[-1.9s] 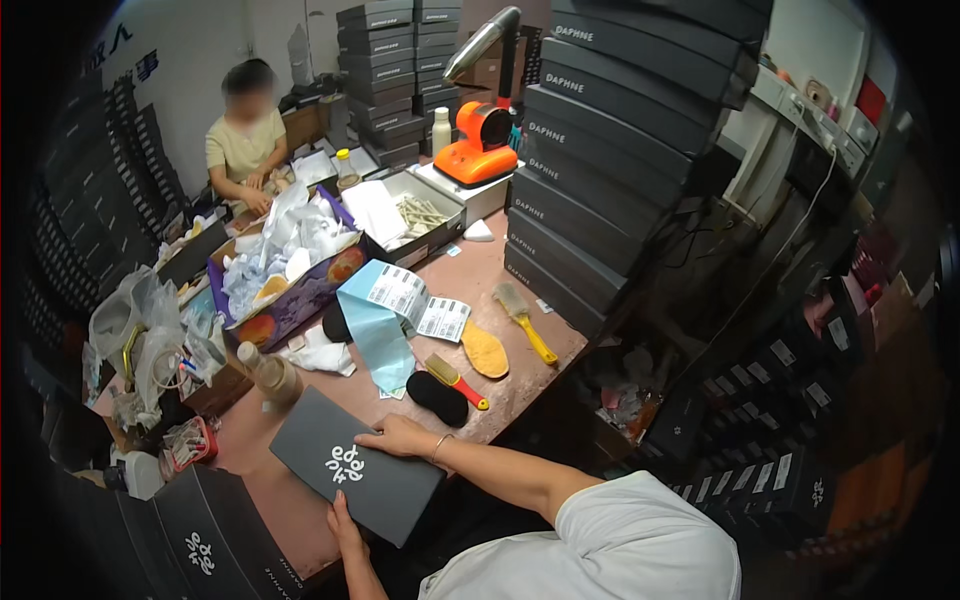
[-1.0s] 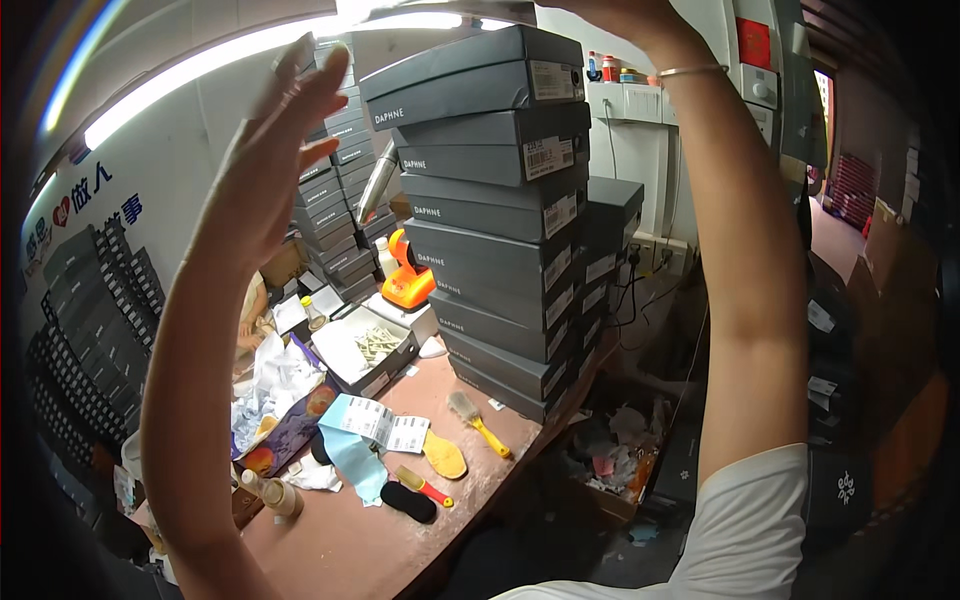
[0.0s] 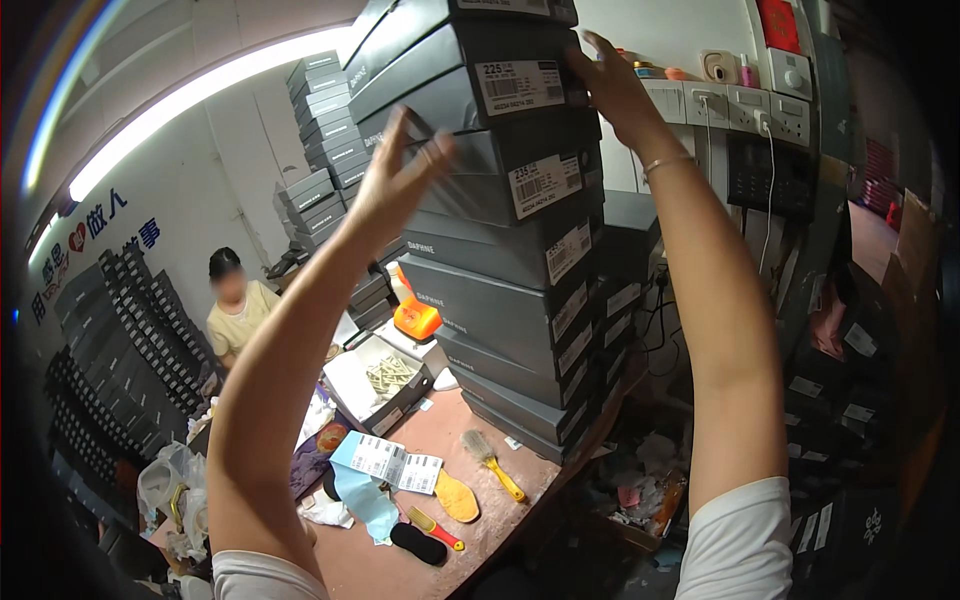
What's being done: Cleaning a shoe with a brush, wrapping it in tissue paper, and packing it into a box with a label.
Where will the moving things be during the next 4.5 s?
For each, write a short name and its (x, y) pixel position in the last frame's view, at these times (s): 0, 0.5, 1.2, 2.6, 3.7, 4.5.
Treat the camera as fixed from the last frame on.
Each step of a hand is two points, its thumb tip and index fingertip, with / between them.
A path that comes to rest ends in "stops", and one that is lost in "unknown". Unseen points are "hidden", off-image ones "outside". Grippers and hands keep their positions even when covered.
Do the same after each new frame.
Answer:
black high-heeled shoe with white stuffing: hidden hidden hidden (329, 598) outside outside
black high-heeled shoe: hidden hidden hidden (301, 575) (301, 575) (336, 566)
white tissue paper sheet: hidden hidden hidden (292, 592) (292, 592) outside
left hand: (443, 142)/(400, 113) outside outside outside outside outside
right hand: (566, 61)/(583, 35) outside/(366, 597) outside outside outside/(299, 584) (354, 571)/(346, 560)

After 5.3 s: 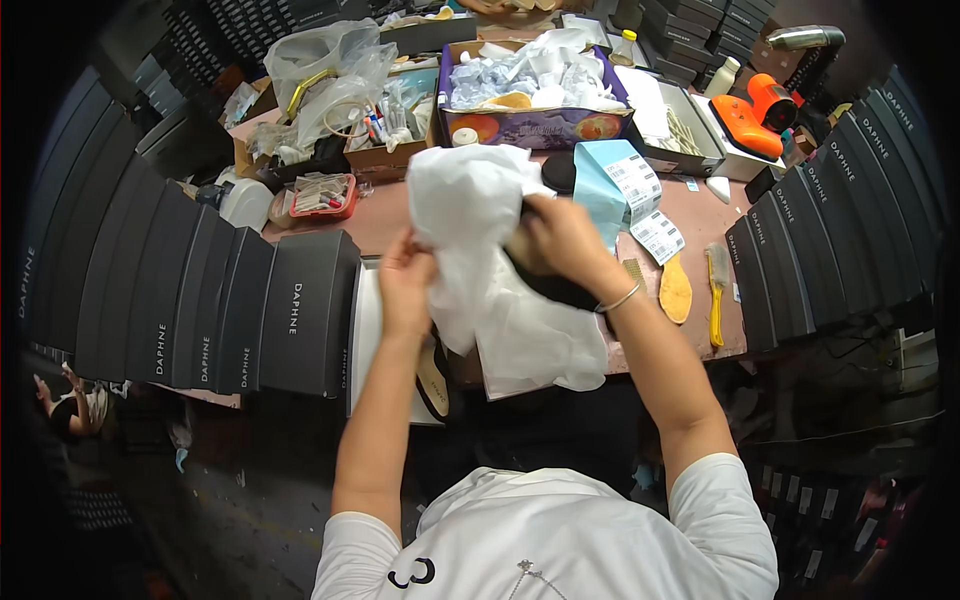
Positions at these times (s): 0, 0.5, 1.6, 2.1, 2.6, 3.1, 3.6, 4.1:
black high-heeled shoe: (545, 264) (657, 252) (555, 346) (499, 303) (486, 311) (535, 319) (580, 335) (563, 350)
white tissue paper sheet: (465, 232) (541, 289) (406, 251) (402, 259) stops
white tissue paper sheet: (543, 345) (548, 343) (378, 289) hidden hidden hidden hidden hidden
yellow brush with red handle: (634, 276) (634, 276) (634, 276) (634, 276) (650, 286) (651, 295) (719, 280) (716, 254)
left hand: (429, 256)/(417, 222) (541, 330)/(557, 306) (448, 277)/(466, 263) (476, 306)/(524, 308) (481, 309)/(502, 301) (525, 321)/(537, 337) (575, 342)/(579, 336) (547, 381)/(547, 340)
right hand: (533, 218)/(522, 205) (664, 231)/(655, 225) (556, 347)/(552, 342) (551, 293)/(559, 246) (642, 293)/(647, 291) (655, 315)/(660, 298) (666, 335)/(665, 312) (682, 301)/(678, 279)

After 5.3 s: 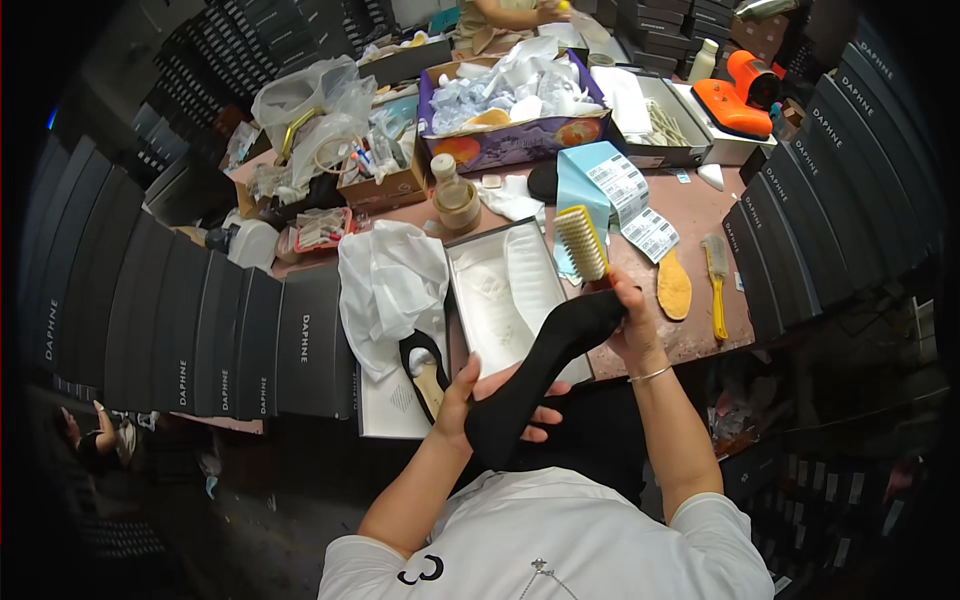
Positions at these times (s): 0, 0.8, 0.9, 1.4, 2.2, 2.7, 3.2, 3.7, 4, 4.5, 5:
black high-heeled shoe: (540, 371) (517, 334) (520, 323) (477, 300) (489, 322) (436, 300) (457, 328) (519, 308) (533, 332) (454, 391) (451, 411)
yellow brush with red handle: (586, 250) (499, 423) (507, 397) (522, 296) (619, 303) (498, 391) (510, 369) (557, 281) (561, 254) (537, 288) (486, 403)
left hand: (472, 352)/(551, 361) (443, 332)/(496, 314) (441, 332)/(494, 311) (400, 304)/(471, 288) (462, 293)/(506, 290) (417, 292)/(455, 288) (446, 387)/(486, 349) (527, 371)/(506, 328) (466, 363)/(509, 361) (488, 360)/(521, 361) (425, 323)/(448, 321)
right hand: (623, 272)/(593, 263) (550, 398)/(528, 383) (553, 380)/(533, 363) (559, 329)/(547, 301) (602, 346)/(620, 286) (526, 420)/(511, 378) (543, 405)/(534, 364) (517, 354)/(559, 277) (539, 352)/(534, 307) (562, 326)/(559, 277) (503, 425)/(486, 396)

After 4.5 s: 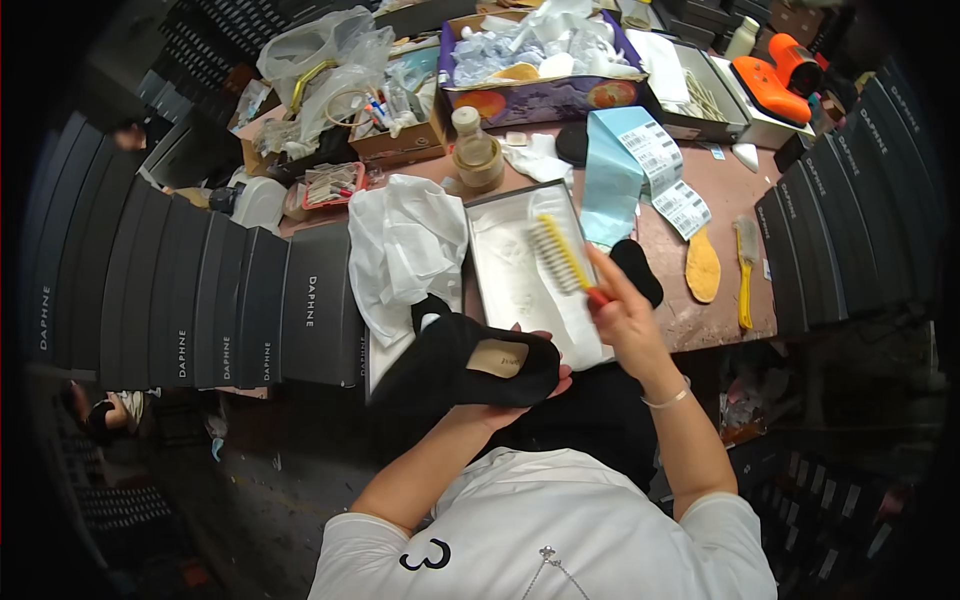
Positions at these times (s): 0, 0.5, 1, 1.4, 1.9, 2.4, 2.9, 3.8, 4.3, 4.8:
black high-heeled shoe with white stuffing: (430, 312) (430, 312) (430, 312) (430, 312) (430, 312) (418, 357) (420, 417) (381, 406) (383, 401) (362, 371)
black high-heeled shoe: (468, 364) (463, 385) (433, 386) (429, 326) (526, 287) (521, 302) stops
yellow brush with red handle: (569, 262) (504, 388) (472, 345) (561, 250) (556, 260) (548, 299) (436, 356) (417, 361) (425, 360) (428, 373)
left hand: (506, 333)/(542, 336) (440, 291)/(464, 289) (422, 298)/(442, 297) (490, 321)/(524, 324) (467, 386)/(469, 365) (446, 395)/(412, 359) (452, 393)/(493, 389) (346, 338)/(383, 336) (352, 342)/(392, 340) (370, 364)/(391, 348)
right hand: (591, 305)/(590, 250) (520, 407)/(503, 375) (505, 387)/(492, 360) (566, 300)/(570, 254) (574, 302)/(567, 262) (541, 332)/(540, 329) (477, 402)/(444, 366) (445, 397)/(429, 371) (456, 404)/(441, 378) (477, 379)/(446, 357)

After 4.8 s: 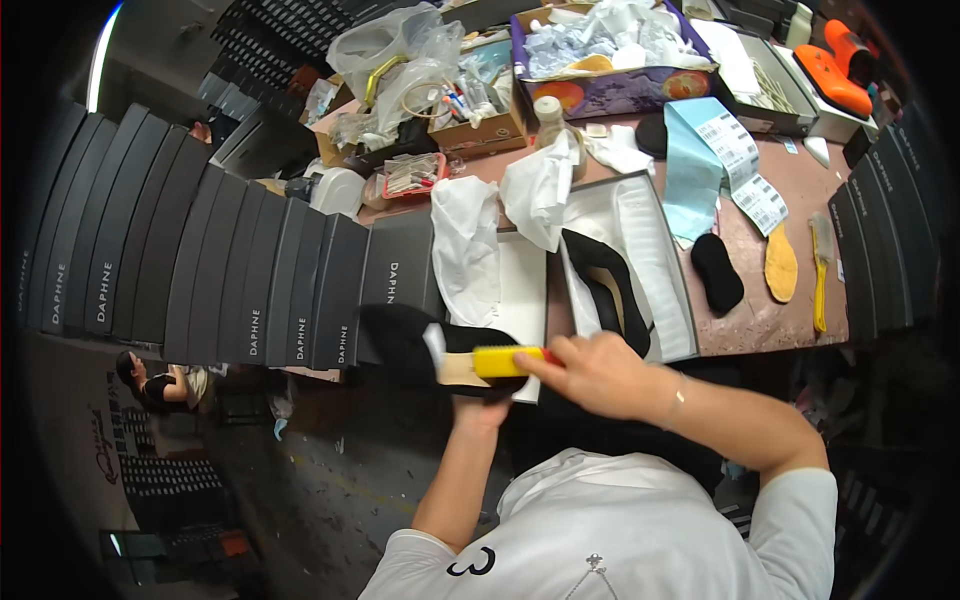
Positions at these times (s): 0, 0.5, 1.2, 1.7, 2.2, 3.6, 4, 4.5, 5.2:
black high-heeled shoe with white stuffing: (446, 354) (485, 427) (440, 324) (477, 311) stops
black high-heeled shoe: (607, 288) (607, 288) (607, 288) (604, 301) (605, 302) (655, 323) (662, 299) (603, 331) (621, 304)
yellow brush with red handle: (511, 360) (520, 416) (611, 354) (618, 280) (647, 294) (631, 255) (631, 271) (759, 235) (776, 240)
blue backing strip with barcode labels: (714, 163) (714, 163) (714, 163) (714, 163) (714, 163) (714, 163) (714, 163) (714, 163) (737, 163)
left hand: (451, 350)/(473, 335) (456, 344)/(490, 354) (477, 336)/(505, 332) (510, 364)/(548, 366) (590, 342)/(650, 370) (554, 300)/(580, 291) (630, 353)/(613, 292) (584, 364)/(610, 315) (585, 290)/(638, 297)
right hand: (560, 369)/(531, 344) (546, 432)/(525, 411) (629, 385)/(622, 353) (623, 316)/(638, 264) (655, 344)/(651, 281) (600, 334)/(614, 288) (639, 359)/(635, 320) (749, 262)/(766, 237) (759, 189)/(755, 165)

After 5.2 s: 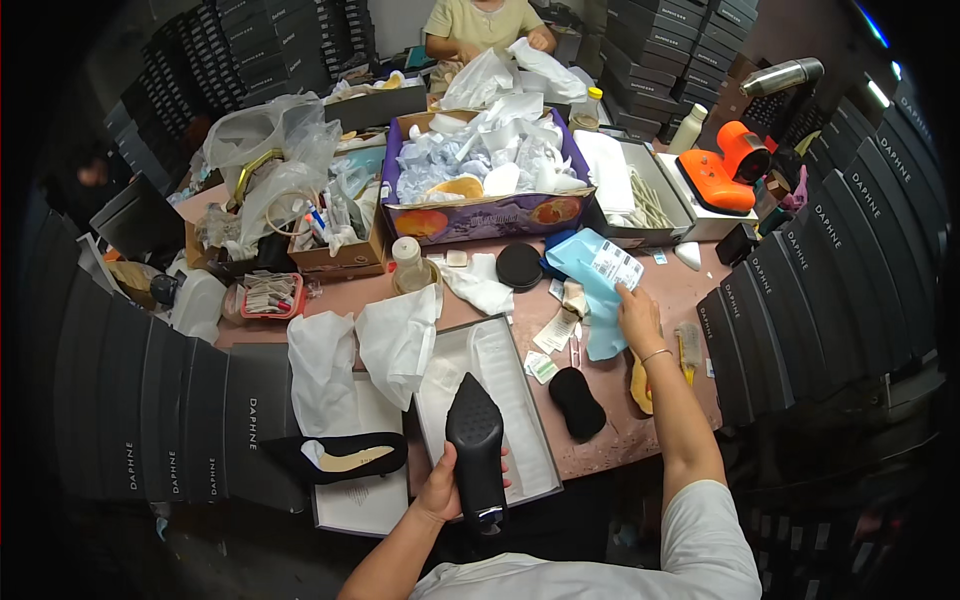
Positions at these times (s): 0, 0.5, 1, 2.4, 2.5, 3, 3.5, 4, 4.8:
black high-heeled shoe: (477, 450) (477, 460) (464, 442) (432, 501) (438, 494) (459, 472) stops
black oblong sponge: (576, 403) (571, 391) (516, 264) hidden hidden (514, 454) (505, 455) (504, 454) (526, 460)
left hand: (440, 440)/(495, 436) (436, 445)/(499, 435) (430, 436)/(498, 421) (392, 459)/(454, 472) (396, 459)/(452, 466) (420, 437)/(474, 448) (410, 432)/(474, 447) (408, 431)/(473, 447) (424, 427)/(483, 439)
right hand: (621, 305)/(618, 282) (573, 413)/(578, 385) (521, 283)/(514, 258) (461, 563)/(446, 561) (449, 540)/(438, 537) (515, 468)/(516, 452) (504, 472)/(507, 455) (503, 472)/(506, 455) (535, 466)/(535, 447)

